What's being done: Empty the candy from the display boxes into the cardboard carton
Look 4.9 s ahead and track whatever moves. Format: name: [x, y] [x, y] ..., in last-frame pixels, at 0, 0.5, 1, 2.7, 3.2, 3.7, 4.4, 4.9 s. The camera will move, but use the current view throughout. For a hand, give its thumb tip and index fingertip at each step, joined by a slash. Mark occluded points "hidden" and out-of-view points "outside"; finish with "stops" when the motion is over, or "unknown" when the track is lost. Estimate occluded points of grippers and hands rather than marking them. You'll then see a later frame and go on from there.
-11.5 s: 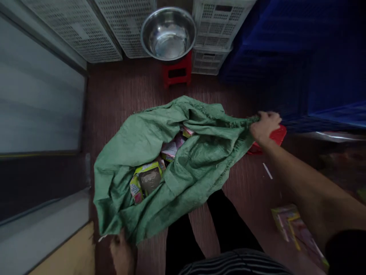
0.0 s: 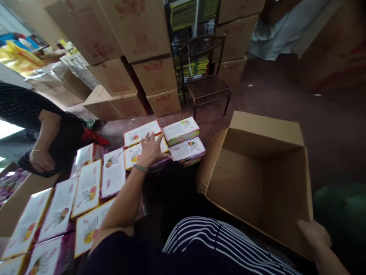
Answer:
open brown cardboard carton: [257, 183] [260, 182] [272, 166] stops
pink and yellow grapefruit candy box: [144, 153] [146, 149] [245, 181] [244, 170] [247, 168] [244, 157] [274, 170] [258, 185]
left hand: [171, 159]/[164, 137] [156, 152]/[150, 131] [254, 175]/[252, 160] [234, 150]/[238, 151] [238, 152]/[244, 157] [226, 148]/[235, 150] [239, 142]/[251, 148] unknown
right hand: [295, 217]/[306, 222] [290, 197]/[307, 194] [240, 199]/[242, 181] [285, 157]/[284, 169] [270, 160]/[264, 166] [275, 168]/[268, 160] [295, 196]/[321, 172] [262, 203]/[274, 191]

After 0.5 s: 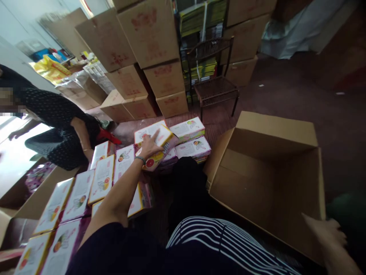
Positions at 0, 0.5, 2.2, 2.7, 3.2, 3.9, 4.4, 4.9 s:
open brown cardboard carton: [268, 183] [275, 163] stops
pink and yellow grapefruit candy box: [154, 145] [247, 176] [249, 169] [253, 167] [250, 156] [279, 168] [264, 185] [274, 174]
left hand: [163, 148]/[159, 129] [256, 171]/[257, 158] [239, 149]/[243, 150] [244, 151]/[250, 156] [231, 147]/[241, 150] [243, 141]/[257, 147] unknown
right hand: [300, 199]/[321, 198] [240, 193]/[243, 176] [293, 157]/[292, 169] [278, 160]/[271, 166] [280, 166]/[274, 159] [299, 194]/[331, 172] [266, 202]/[281, 192] [270, 203]/[290, 193]

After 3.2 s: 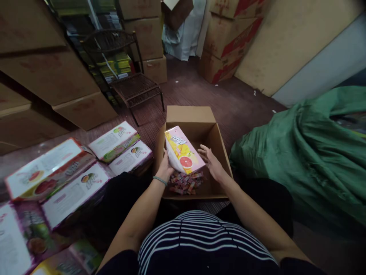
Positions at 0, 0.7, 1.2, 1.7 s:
pink and yellow grapefruit candy box: [183, 150] [201, 154] [199, 170] [202, 158]
left hand: [167, 148]/[176, 147] [172, 141]/[184, 142] unknown
right hand: [200, 153]/[198, 147] [215, 169]/[224, 144] [203, 184]/[209, 169] [206, 183]/[213, 167]

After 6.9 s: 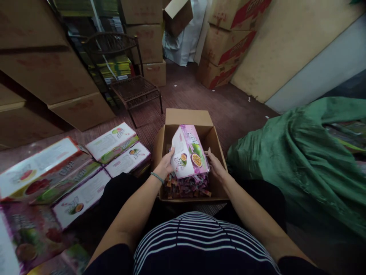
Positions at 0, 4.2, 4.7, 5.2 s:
red pomegranate candy box: [40, 170] [191, 164] [200, 163] [200, 153]
right hand: [208, 149]/[202, 153] [209, 151]/[214, 151] unknown

